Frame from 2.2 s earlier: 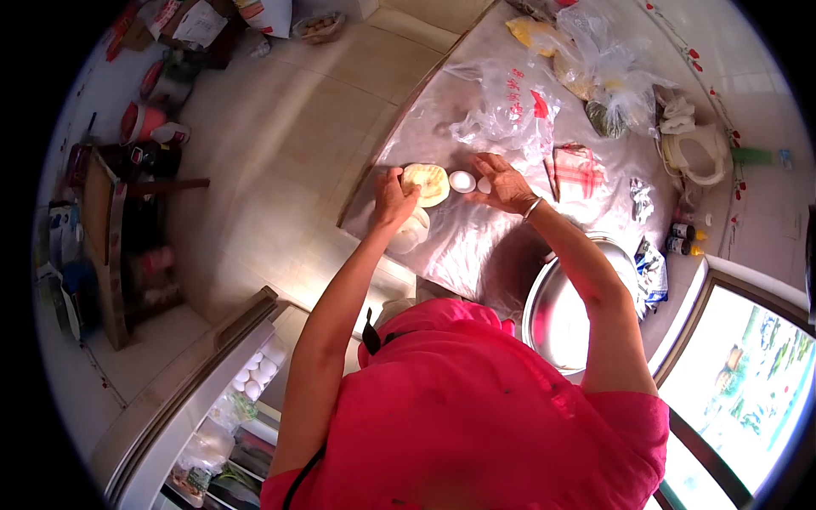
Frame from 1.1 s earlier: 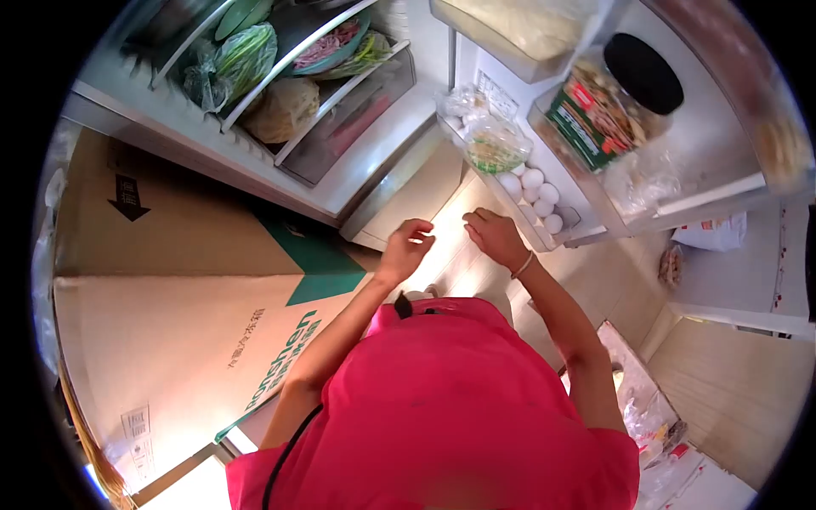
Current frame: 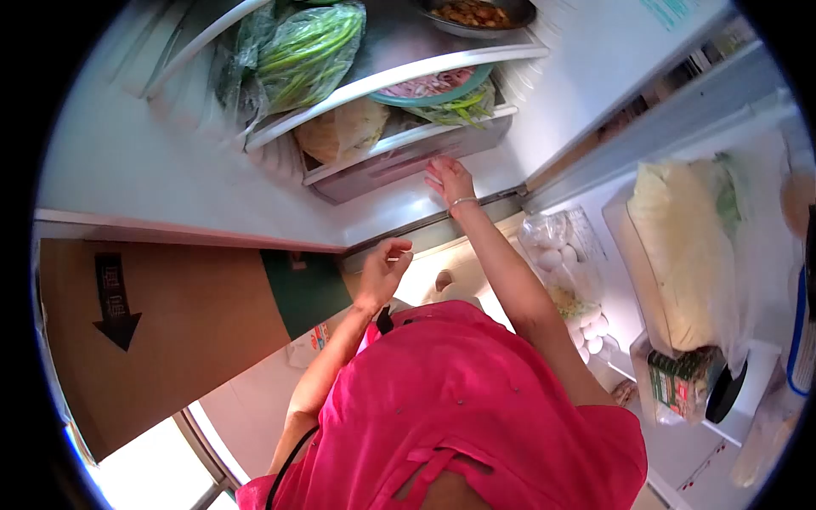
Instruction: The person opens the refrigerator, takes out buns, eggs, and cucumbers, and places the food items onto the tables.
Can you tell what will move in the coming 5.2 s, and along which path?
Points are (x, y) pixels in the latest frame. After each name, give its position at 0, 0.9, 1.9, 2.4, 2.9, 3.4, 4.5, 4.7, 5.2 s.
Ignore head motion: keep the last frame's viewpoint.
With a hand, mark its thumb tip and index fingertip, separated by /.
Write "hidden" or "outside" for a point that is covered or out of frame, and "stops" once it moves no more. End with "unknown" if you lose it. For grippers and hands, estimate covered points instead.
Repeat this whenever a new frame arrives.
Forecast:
clear crisper drawer: (414, 156) (414, 183) (413, 187) (410, 203) stops
crumpled open plastic bag of cucumbers: hidden (331, 195) (331, 195) (331, 195) (340, 199) (336, 202) (348, 205) (355, 205) (331, 210)
left hand: (410, 256)/(409, 246) (353, 255)/(354, 244) (350, 236)/(345, 217) (356, 254)/(352, 241) (359, 215)/(343, 193) (350, 213)/(347, 207) (351, 211)/(334, 191) (347, 216)/(340, 210) (317, 221)/(311, 218)
right hand: (436, 158)/(436, 157) (440, 181)/(434, 184) (441, 194)/(434, 195) (453, 221)/(443, 222) (460, 237)/(452, 242) (417, 225)/(415, 224) (391, 192)/(395, 187) (388, 193)/(394, 189) (358, 203)/(359, 194)

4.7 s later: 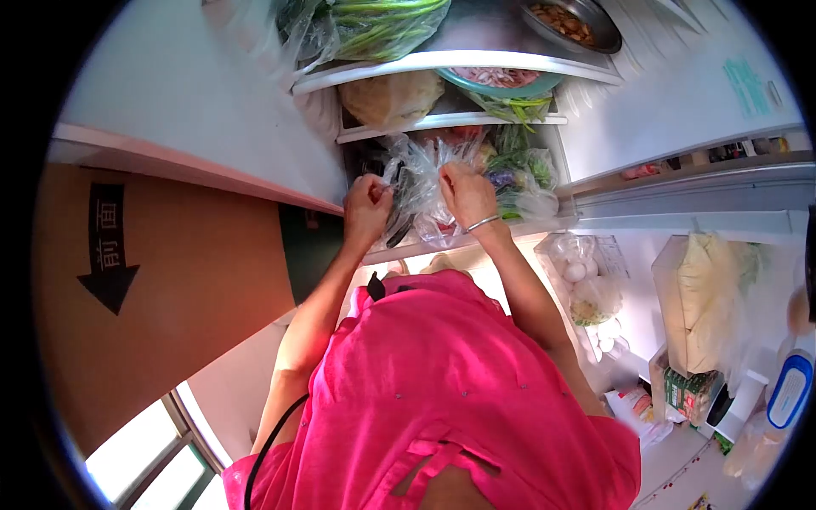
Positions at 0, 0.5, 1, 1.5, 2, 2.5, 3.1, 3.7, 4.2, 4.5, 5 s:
clear bag with two cucumbers: (303, 31) (303, 31) (303, 31) (305, 25) (314, 19) (348, 45) (334, 57) (337, 75) (299, 148) (273, 205) (269, 216)
crumpled open plastic bag of cucumbers: (408, 185) (387, 186) (369, 192) (369, 192) (369, 192) (369, 192) (369, 192) (369, 192) (369, 192) (369, 192) (389, 172)
left hand: (388, 193)/(380, 186) (362, 195)/(355, 191) (368, 157)/(357, 126) (349, 133)/(332, 111) (299, 89)/(333, 72) (338, 58)/(386, 52) (340, 85)/(381, 59) (346, 88)/(371, 63) (351, 213)/(342, 143) (324, 282)/(311, 205) (324, 291)/(303, 219)
right hand: (441, 178)/(447, 175) (410, 183)/(413, 174) (346, 27)/(360, 6) outside (353, 24)/(342, 17) (367, 168)/(350, 157) (421, 146)/(430, 99) (423, 170)/(422, 155) (422, 211)/(446, 166) (399, 190)/(432, 140) (404, 217)/(405, 209)

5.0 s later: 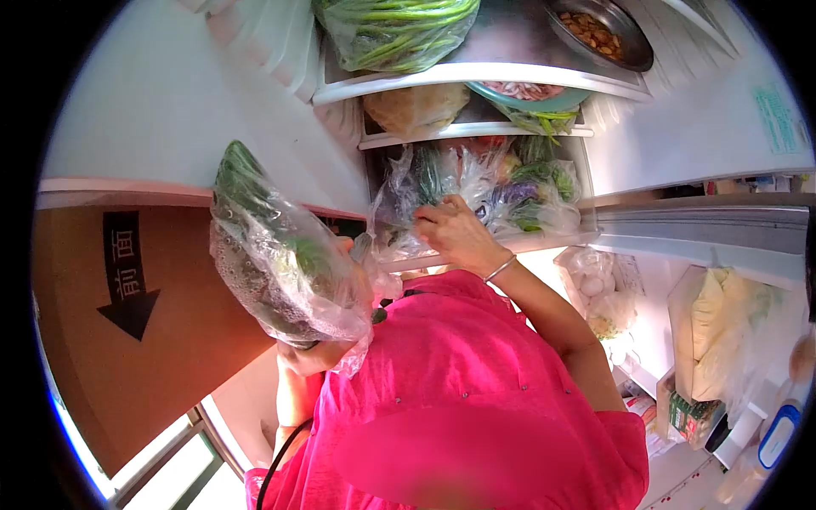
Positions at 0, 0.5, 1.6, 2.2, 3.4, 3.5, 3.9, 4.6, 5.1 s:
clear bag with two cucumbers: (287, 255) (290, 245) (319, 232) (332, 235) (362, 228) (363, 227) (396, 272) (614, 405) (640, 479)
long curved cucumber: hidden hidden hidden hidden (465, 170) (500, 166) (585, 310) (614, 451) (568, 502)
crumpled open plastic bag of cucumbers: (411, 201) (419, 199) (424, 209) (422, 206) (429, 214) stops
left hand: (352, 334)/(325, 264) (353, 330)/(326, 264) (368, 311)/(348, 265) (372, 312)/(353, 259) (398, 283)/(359, 245) (401, 286)/(367, 237) (430, 339)/(413, 269) (590, 428)/(611, 378) (608, 494)/(634, 460)
right hand: (426, 239)/(427, 231) (439, 243)/(448, 235) (433, 226)/(447, 217) (424, 244)/(420, 237) (469, 200)/(472, 174) (489, 200)/(489, 182) (642, 323)/(630, 296) (600, 449)/(612, 449) (565, 495)/(568, 497)

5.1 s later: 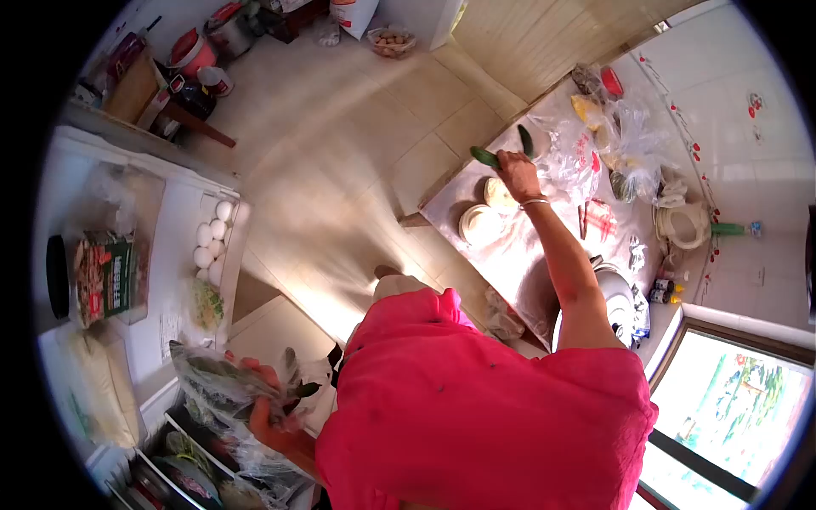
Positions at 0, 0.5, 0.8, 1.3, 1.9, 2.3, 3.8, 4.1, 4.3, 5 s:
clear crisper drawer: (242, 440) (242, 440) (242, 440) (242, 440) (242, 440) (239, 418) (240, 403) stops
clear bag with two cucumbers: (232, 385) (212, 386) (229, 429) (284, 476) (280, 470) (265, 471) (263, 474) (260, 472) (253, 466) (258, 435)
long curved cucumber: (510, 156) (471, 204) hidden hidden hidden hidden hidden hidden hidden (521, 275)
crumpled open plastic bag of cucumbers: (261, 459) (261, 459) (261, 459) (259, 449) (272, 437) (265, 457) hidden hidden hidden hidden
left hand: (268, 407)/(240, 366) (242, 398)/(224, 366) (259, 438)/(240, 413) (311, 482)/(294, 471) (317, 475)/(283, 470) (292, 480)/(273, 466) (277, 477)/(267, 462) (274, 474)/(263, 461) (270, 466)/(256, 453) (272, 435)/(259, 416)
right hand: (498, 166)/(501, 159) (500, 167)/(501, 153) (281, 320)/(266, 317) (272, 445)/(237, 447) (296, 454)/(295, 451) (264, 424)/(271, 415) (235, 436)/(240, 432) (251, 330)/(249, 327) (275, 170)/(275, 176) (197, 109)/(195, 116)

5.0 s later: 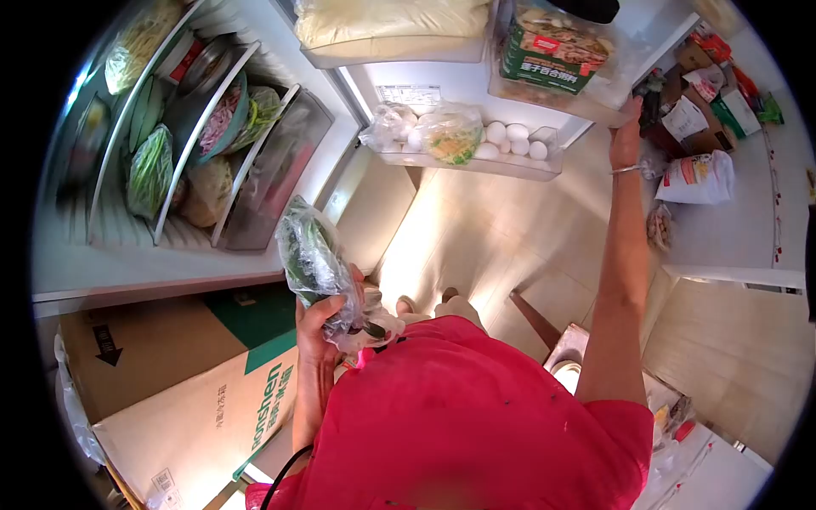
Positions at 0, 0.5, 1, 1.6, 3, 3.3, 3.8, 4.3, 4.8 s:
refrigerator door: (485, 57) (458, 103) (423, 196) (248, 210) (417, 191) stops
clear bag with two cucumbers: (319, 268) (305, 306) (263, 370) (240, 416) (302, 362) (330, 362) (371, 347) (380, 351) (357, 333)
left hand: (340, 298)/(340, 256) (320, 339)/(330, 298) (275, 425)/(276, 368) (256, 461)/(251, 417) (271, 360)/(314, 331) (260, 328)/(294, 305) (301, 314)/(319, 303) (345, 331)/(373, 312) (365, 361)/(355, 305)
right hand: (641, 101)/(623, 89) (617, 206)/(619, 189) (462, 331)/(474, 326) (284, 354)/(294, 324) (339, 403)/(345, 389) (380, 400)/(381, 385) (442, 366)/(436, 351) (412, 361)/(402, 341) (369, 348)/(370, 325)

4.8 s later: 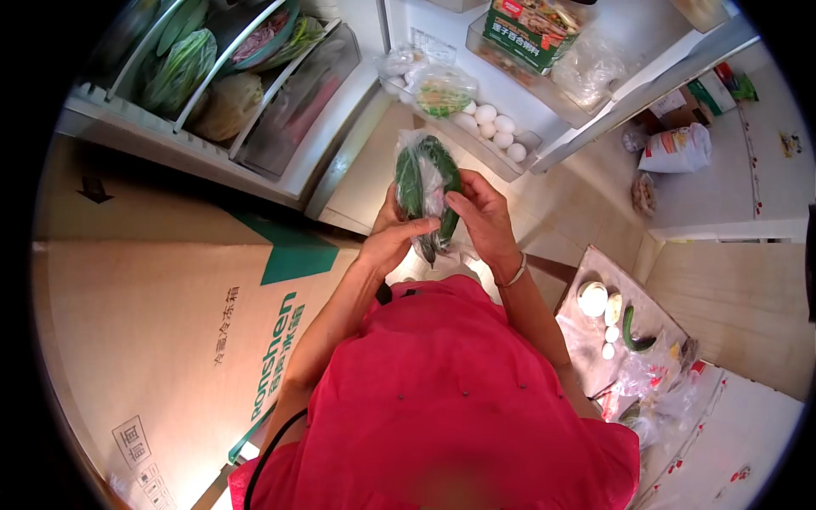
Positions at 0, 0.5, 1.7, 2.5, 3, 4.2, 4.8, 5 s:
refrigerator door: (504, 48) (504, 48) (533, 32) (313, 38) (313, 38) (267, 77) (349, 23) (440, 32)
clear bag with two cucumbers: (427, 191) (417, 185) (368, 217) (409, 302) (484, 204) (348, 262) (325, 276) (330, 266)
left hand: (435, 223)/(416, 175) (414, 225)/(391, 173) (359, 262)/(363, 201) (359, 369)/(398, 262) (438, 250)/(437, 165) (356, 301)/(341, 236) (325, 325)/(323, 254) (326, 318)/(330, 246)
right hand: (448, 196)/(446, 175) (447, 190)/(439, 168) (642, 131)/(630, 118) (505, 227)/(509, 211) (584, 315)/(579, 314) (244, 207)/(228, 193) (327, 215)/(302, 204) (413, 215)/(389, 205)

